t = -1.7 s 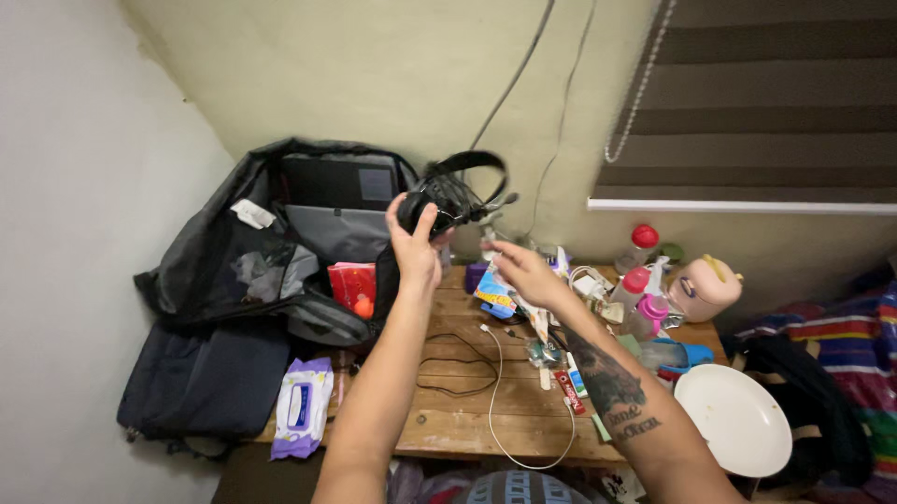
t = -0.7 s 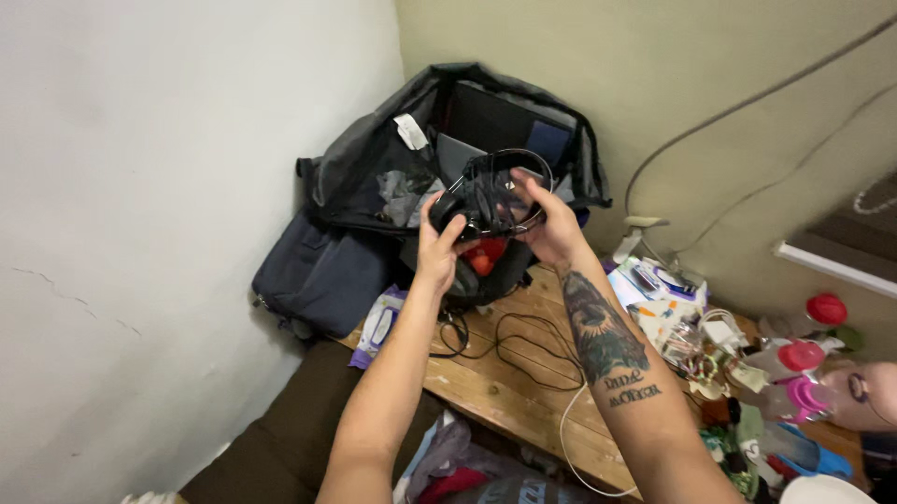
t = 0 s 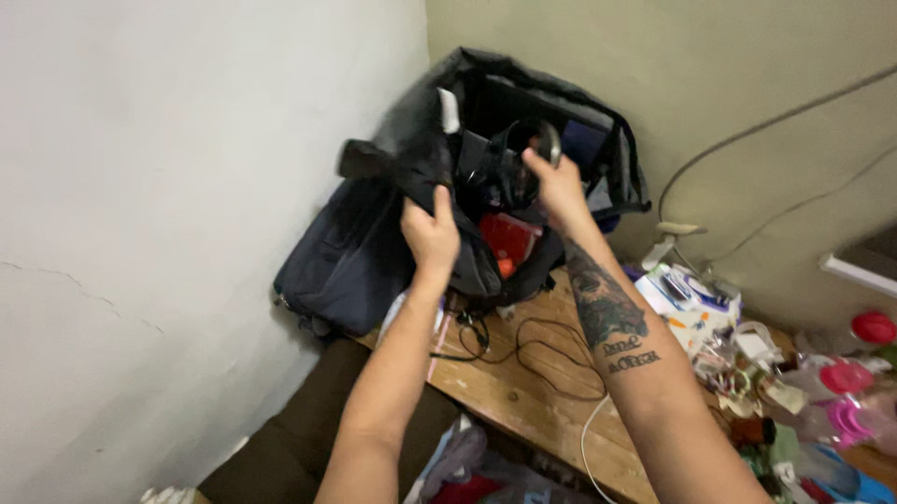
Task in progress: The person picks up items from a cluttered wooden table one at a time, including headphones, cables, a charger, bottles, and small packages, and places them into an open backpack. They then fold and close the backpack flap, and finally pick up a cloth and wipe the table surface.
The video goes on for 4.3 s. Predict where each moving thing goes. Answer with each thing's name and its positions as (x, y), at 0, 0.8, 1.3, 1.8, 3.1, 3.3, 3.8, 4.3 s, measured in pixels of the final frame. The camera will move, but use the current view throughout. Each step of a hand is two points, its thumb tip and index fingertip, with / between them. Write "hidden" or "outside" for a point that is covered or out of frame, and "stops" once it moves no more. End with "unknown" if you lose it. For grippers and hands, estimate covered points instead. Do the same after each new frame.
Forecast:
black headphones: (513, 165) (471, 158) (472, 166) (463, 180) (465, 193) stops
gray and black backpack: (484, 175) (480, 187) (484, 175) (485, 178) (491, 192) stops
black power cord with white plug: (471, 337) (471, 337) (471, 337) (471, 337) (471, 337) (471, 337) (434, 358) (505, 398)
left hand: (441, 189)/(432, 183) (408, 205)/(383, 193) (394, 196)/(366, 188) (406, 187)/(375, 175) (458, 329)/(432, 300) (422, 331)/(399, 298) (401, 301)/(400, 265) (465, 308)/(420, 270)
right hand: (528, 157)/(526, 153) (471, 147)/(480, 136) (459, 221)/(455, 212) (466, 207)/(479, 170) (505, 356)/(506, 338) (451, 324)/(455, 293) (459, 326)/(453, 309) (518, 364)/(516, 354)

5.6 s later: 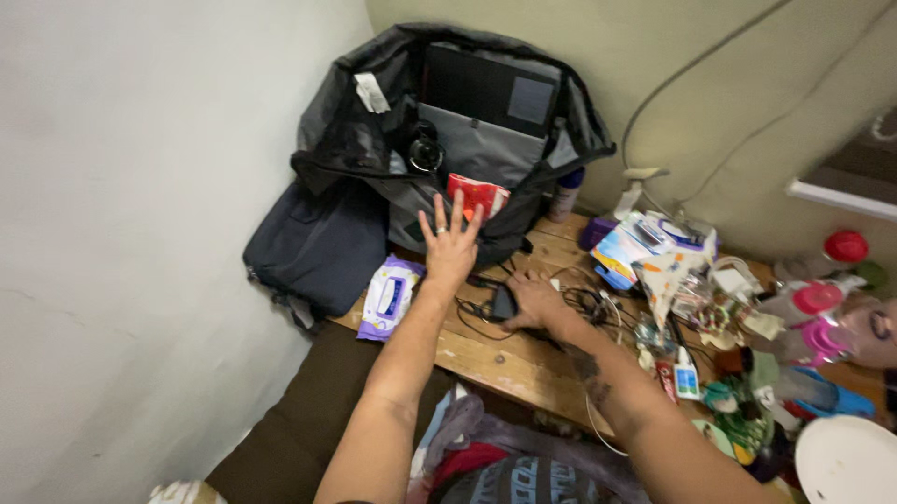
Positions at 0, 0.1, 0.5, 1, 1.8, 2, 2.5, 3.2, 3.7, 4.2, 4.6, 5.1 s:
black laptop power brick with cable: (502, 302) (520, 313) (583, 306) (619, 269) (565, 80) (573, 70) (620, 105) (604, 223) (574, 275) (570, 298) (555, 282) (537, 266)
black power cord with white plug: (474, 305) (484, 313) (535, 308) (630, 336) (610, 339) (611, 380) (620, 364) (591, 394) stops
left hand: (475, 245)/(480, 205) (477, 246)/(481, 205) (505, 267)/(500, 229) (624, 264)/(635, 255) (558, 117)/(583, 105) (558, 117)/(573, 108) (594, 130)/(638, 123) (586, 243)/(585, 230) (546, 275)/(558, 268) (575, 305)/(556, 274) (576, 280)/(579, 260) (561, 263)/(566, 241)
right hand: (508, 330)/(510, 283) (526, 342)/(527, 295) (571, 328)/(595, 282) (639, 290)/(614, 237) (602, 287)/(594, 297) (623, 274)/(611, 280) (741, 251)/(726, 258) (740, 285)/(721, 237) (610, 237)/(606, 236) (590, 292)/(591, 276) (669, 222)/(656, 207) (671, 228)/(656, 242)

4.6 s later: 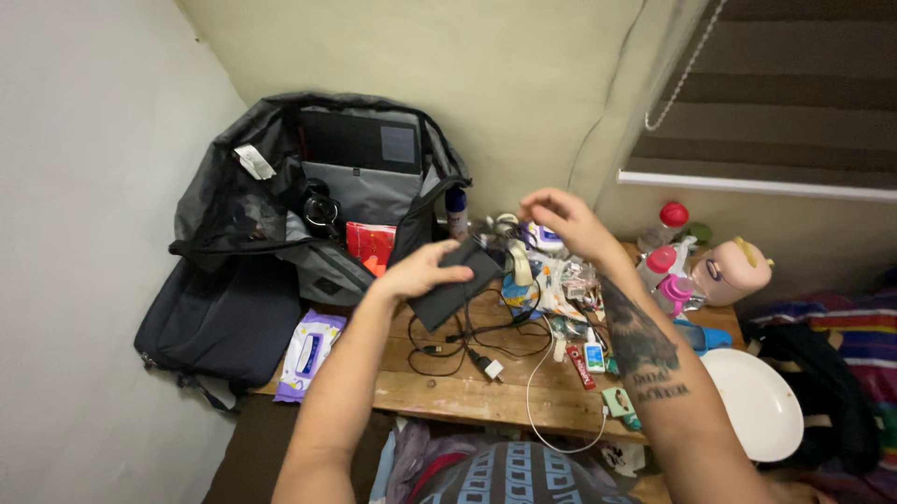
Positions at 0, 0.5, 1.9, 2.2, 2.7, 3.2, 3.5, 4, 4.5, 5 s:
black laptop power brick with cable: (454, 283) (436, 272) (415, 345) (414, 348) (414, 347) (418, 346) (375, 346) (466, 280) (471, 296) (473, 268)
left hand: (469, 276)/(471, 260) (451, 263)/(453, 244) (431, 334)/(431, 322) (432, 338)/(429, 323) (436, 339)/(432, 317) (433, 344)/(433, 320) (386, 335)/(391, 317) (480, 270)/(487, 252) (487, 305)/(494, 275) (492, 279)/(486, 230)
right hand: (528, 211)/(518, 201) (534, 215)/(528, 231) (484, 274)/(499, 285) (484, 274)/(502, 286) (489, 281)/(505, 292) (504, 280)/(512, 292) (553, 259)/(555, 264) (522, 256)/(507, 219) (554, 211)/(550, 212) (527, 217)/(522, 219)

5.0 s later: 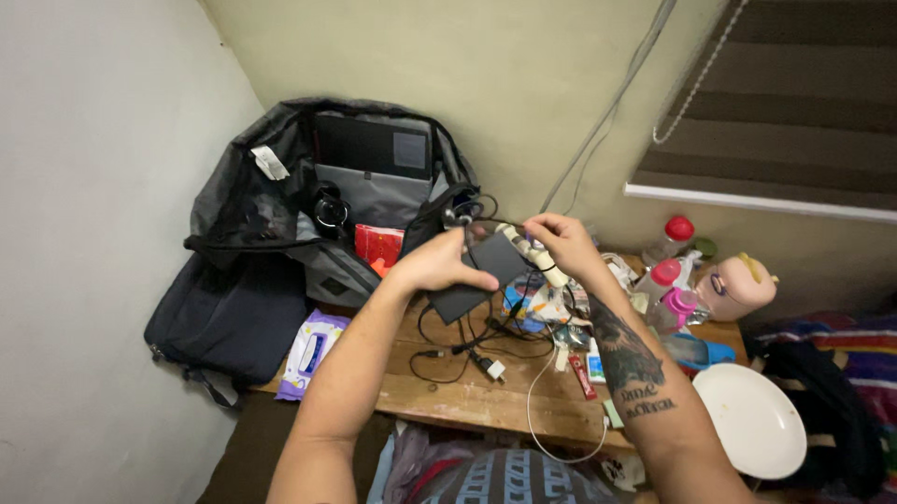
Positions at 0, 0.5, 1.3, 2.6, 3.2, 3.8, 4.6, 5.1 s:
black laptop power brick with cable: (476, 276) (404, 197) (467, 213) (481, 238) (494, 238) (482, 246) (391, 166) (368, 177)
left hand: (496, 285)/(491, 238) (422, 165)/(382, 154) (479, 215)/(457, 195) (495, 227)/(460, 202) (514, 239)/(481, 207) (501, 244)/(470, 211) (372, 190)/(352, 168) (363, 237)/(372, 227)
right hand: (530, 228)/(526, 229) (530, 270)/(521, 281) (512, 259)/(506, 267) (512, 244)/(520, 216) (518, 234)/(519, 223) (499, 236)/(502, 230) (388, 154)/(406, 121) (368, 181)/(381, 150)

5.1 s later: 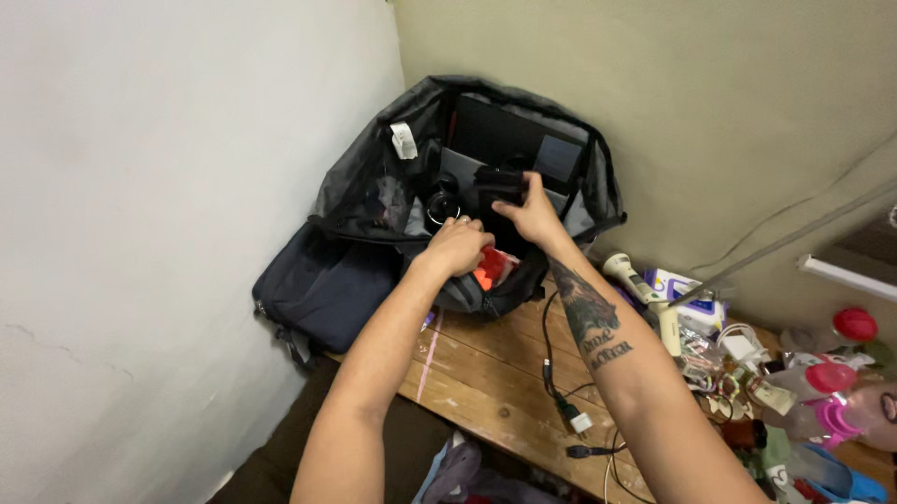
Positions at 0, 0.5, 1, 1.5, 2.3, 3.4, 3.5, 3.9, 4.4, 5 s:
black laptop power brick with cable: (499, 196) (481, 223) (488, 223) (487, 231) (485, 246) (485, 246) (485, 246) (485, 246) hidden hidden
black power cord with white plug: (547, 357) (547, 357) (547, 357) (548, 359) (573, 346) (619, 272) (618, 292) (602, 258) (550, 213) (499, 204)
left hand: (476, 257)/(487, 248) (468, 258)/(472, 254) (473, 254)/(475, 251) (531, 264)/(546, 224) (549, 337)/(542, 333) (624, 311)/(599, 308) (639, 328)/(639, 282) (593, 254)/(597, 264) (538, 214)/(531, 180) (429, 227)/(426, 228)
right hand: (497, 200)/(520, 170) (483, 240)/(498, 207) (499, 247)/(497, 207) (610, 286)/(607, 276) (641, 391)/(648, 394) (640, 315)/(628, 311) (635, 320)/(623, 319) (670, 254)/(653, 261) (540, 209)/(546, 214) (442, 184)/(440, 164)

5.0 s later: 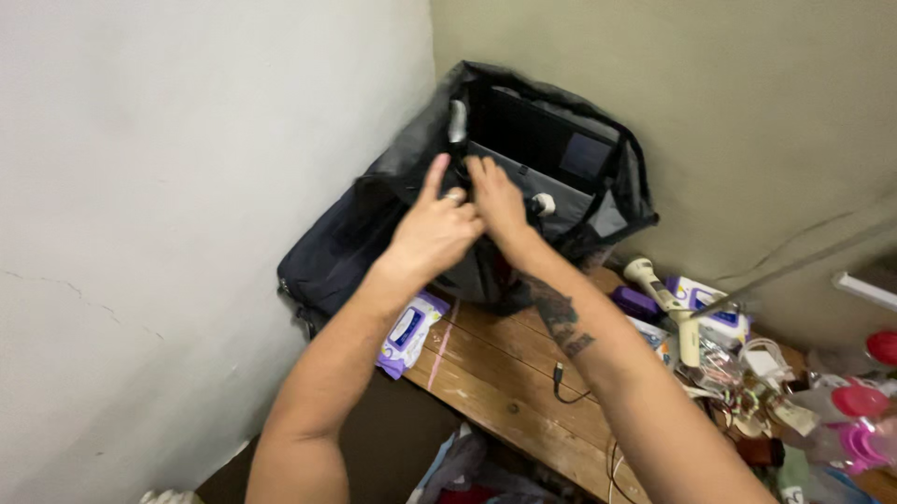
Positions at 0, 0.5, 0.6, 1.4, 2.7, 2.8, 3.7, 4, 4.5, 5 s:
gray and black backpack: (502, 189) (524, 196) (532, 199) (524, 203) (528, 212) stops
black power cord with white plug: (533, 207) (530, 227) (529, 229) (524, 260) stops
cream handheld device: (669, 304) (669, 304) (669, 304) (669, 304) (669, 304) (669, 304) (666, 288) (651, 314) (600, 332) (593, 305)
left hand: (463, 230)/(460, 231) (498, 210)/(502, 200) (505, 203)/(510, 195) (497, 320)/(493, 297) (651, 373)/(652, 341) (658, 366)/(658, 335) (637, 284)/(665, 255) (632, 295)/(655, 259) (615, 330)/(602, 304) (602, 314)/(582, 284)
right hand: (477, 185)/(476, 164) (484, 211)/(477, 196) (495, 206)/(487, 195) (503, 314)/(521, 315) (686, 385)/(718, 374) (677, 381)/(716, 363) (665, 332)/(697, 314) (623, 343)/(647, 315) (585, 370)/(614, 338) (642, 321)/(650, 296)

